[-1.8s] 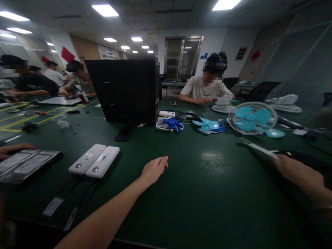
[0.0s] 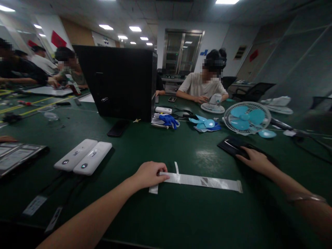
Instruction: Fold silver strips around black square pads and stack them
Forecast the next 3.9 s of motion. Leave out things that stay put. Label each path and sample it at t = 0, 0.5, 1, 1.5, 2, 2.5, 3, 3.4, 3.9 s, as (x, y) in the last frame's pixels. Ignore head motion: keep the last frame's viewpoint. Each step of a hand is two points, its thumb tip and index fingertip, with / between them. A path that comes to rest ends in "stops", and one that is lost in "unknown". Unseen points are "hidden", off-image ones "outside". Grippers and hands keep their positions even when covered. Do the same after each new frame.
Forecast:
silver strip: (196, 181) (192, 188) (188, 174) (190, 175) (191, 176) (192, 177) (191, 176) (192, 177) (202, 171)
black square pad: (246, 154) (177, 160) (173, 163) (178, 162) (180, 163) (182, 164) (179, 163) (178, 164) (187, 159)
left hand: (169, 176)/(168, 175) (170, 183)/(173, 182) (169, 171)/(170, 171) (167, 170)/(168, 165) (165, 166)/(161, 168) (165, 171)/(161, 171) (167, 166)/(161, 168) (155, 149)/(152, 157) (154, 151)/(151, 158)
right hand: (237, 153)/(241, 147) (181, 174)/(176, 154) (187, 185)/(181, 160) (189, 181)/(177, 175) (188, 180)/(176, 173) (184, 184)/(176, 172) (182, 190)/(175, 173) (183, 186)/(176, 161) (191, 177)/(186, 153)

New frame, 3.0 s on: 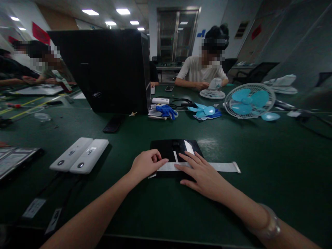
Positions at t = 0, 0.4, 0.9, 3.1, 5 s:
silver strip: (192, 167) (192, 167) (203, 161) hidden (203, 197)
black square pad: (176, 156) (175, 156) (185, 149) hidden (269, 143)
left hand: (166, 158)/(160, 161) (152, 142)/(150, 150) (152, 144)/(150, 151) (155, 145)/(155, 153) (167, 177)/(171, 176)
right hand: (182, 181)/(175, 165) (183, 177)/(175, 153) (191, 167)/(185, 143) unknown

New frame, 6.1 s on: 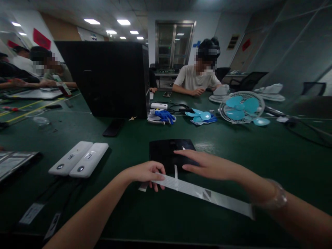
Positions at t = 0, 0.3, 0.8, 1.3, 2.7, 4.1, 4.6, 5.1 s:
silver strip: (195, 191) (187, 168) (188, 162) (189, 163) (189, 163) (284, 164) (278, 157) (203, 138)
black square pad: (173, 156) (174, 154) (174, 154) (174, 154) (173, 155) (274, 146) stops
left hand: (167, 179)/(164, 178) (165, 164)/(164, 166) (160, 159)/(159, 159) (161, 162)/(159, 162) (154, 152)/(153, 146) (156, 156)/(155, 148) (156, 156)/(156, 148) (155, 150)/(154, 141)
right hand: (185, 167)/(175, 152) (188, 173)/(175, 165) (188, 166)/(177, 161) (190, 169)/(176, 162) (183, 173)/(174, 151) (267, 152)/(274, 153) (262, 151)/(264, 145) (211, 145)/(204, 131)

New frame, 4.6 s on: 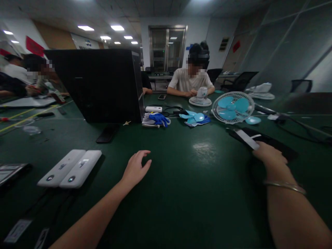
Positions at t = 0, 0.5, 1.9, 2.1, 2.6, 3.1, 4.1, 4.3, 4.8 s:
silver strip: (269, 155) (195, 140) (183, 167) (183, 168) (183, 173) (183, 191) (182, 171) stops
black square pad: (264, 143) (264, 143) (250, 151) (249, 150) (199, 144) (166, 164) stops
left hand: (150, 160)/(149, 152) (148, 155)/(147, 146) (157, 168)/(157, 169) (157, 168)/(160, 168) (160, 175)/(159, 177) (159, 184)/(158, 184) (158, 172)/(160, 171) stops
right hand: (253, 150)/(255, 144) (203, 147)/(196, 134) (221, 146)/(234, 144) (223, 146)/(242, 144) (197, 156)/(196, 139) (179, 186)/(166, 160) (178, 175)/(168, 173) stops

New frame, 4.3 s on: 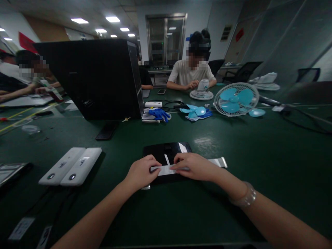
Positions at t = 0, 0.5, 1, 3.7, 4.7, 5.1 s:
silver strip: (184, 167) (183, 167) (184, 168) (269, 151) (234, 144) (220, 142)
left hand: (160, 169)/(162, 167) (159, 170)/(164, 168) (158, 172)/(166, 170) (148, 152)/(150, 149) stops
right hand: (179, 172)/(170, 170) (178, 173)/(170, 170) (176, 174)/(170, 172) (251, 139)/(262, 140) unknown

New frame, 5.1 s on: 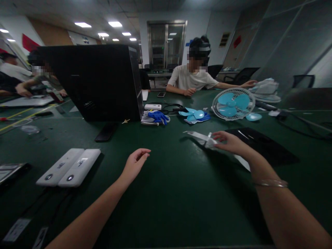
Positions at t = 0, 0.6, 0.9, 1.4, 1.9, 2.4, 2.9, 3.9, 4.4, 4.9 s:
silver strip: (217, 145) (185, 177) (189, 182) (189, 183) (187, 183) (186, 185) (178, 164) (180, 167) stops
black square pad: (262, 145) (262, 145) (260, 144) (249, 144) (191, 146) (167, 160) stops
left hand: (147, 154)/(150, 151) (161, 176)/(163, 176) (161, 180)/(162, 180) (160, 182)/(162, 183) (161, 182)/(160, 183) (160, 181)/(160, 181) (157, 167)/(157, 169) (157, 168)/(155, 168) (154, 160)/(153, 161) (148, 153)/(150, 154)
right hand: (214, 145)/(213, 136) (190, 166)/(184, 157) (229, 139)/(242, 135) (230, 141)/(244, 135) (193, 159)/(188, 139) (177, 180)/(165, 157) (177, 169)/(171, 162) (175, 173)/(168, 170) (175, 177)/(166, 163) (176, 181)/(169, 162)

